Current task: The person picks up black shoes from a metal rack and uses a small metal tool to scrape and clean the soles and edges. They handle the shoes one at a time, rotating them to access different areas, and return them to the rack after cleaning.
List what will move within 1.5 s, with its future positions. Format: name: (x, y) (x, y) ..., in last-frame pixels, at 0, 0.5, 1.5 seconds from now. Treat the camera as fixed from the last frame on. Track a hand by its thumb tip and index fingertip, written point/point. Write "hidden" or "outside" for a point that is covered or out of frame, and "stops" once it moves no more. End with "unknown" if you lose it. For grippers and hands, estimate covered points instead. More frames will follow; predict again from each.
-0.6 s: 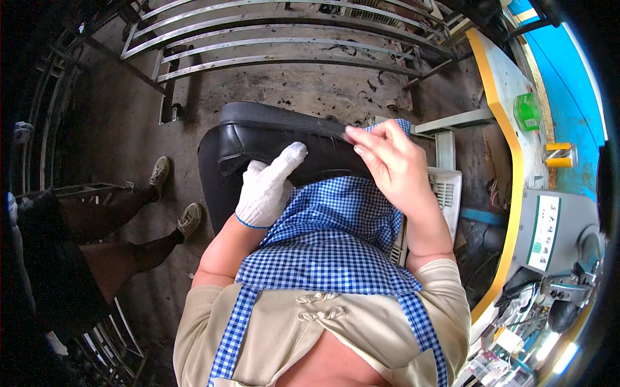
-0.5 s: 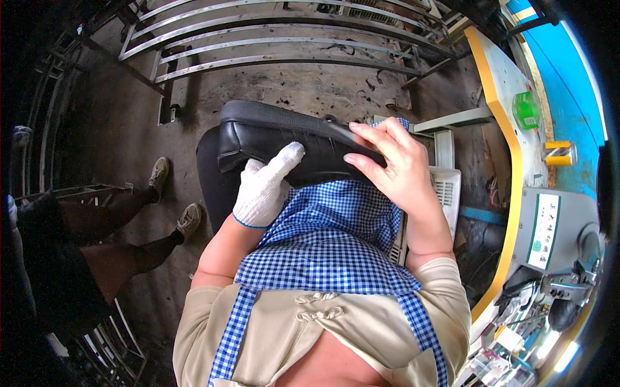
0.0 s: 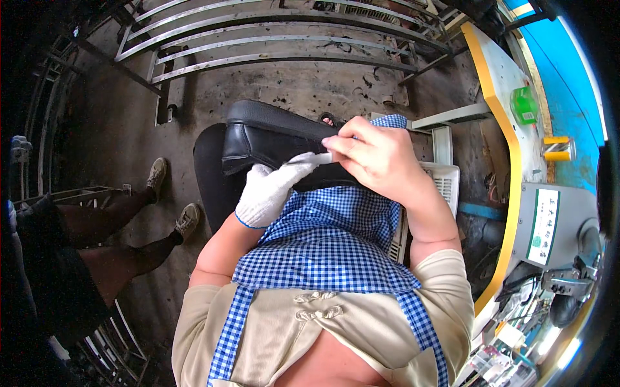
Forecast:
black leather shoe: (295, 143) (283, 141) (293, 138)
small metal scraping blade: (318, 159) (309, 170) (367, 142)
left hand: (303, 169)/(311, 158) (312, 178)/(311, 161) (275, 143)/(280, 134)
right hand: (338, 156)/(331, 143) (333, 159)/(339, 154) (351, 172)/(363, 125)

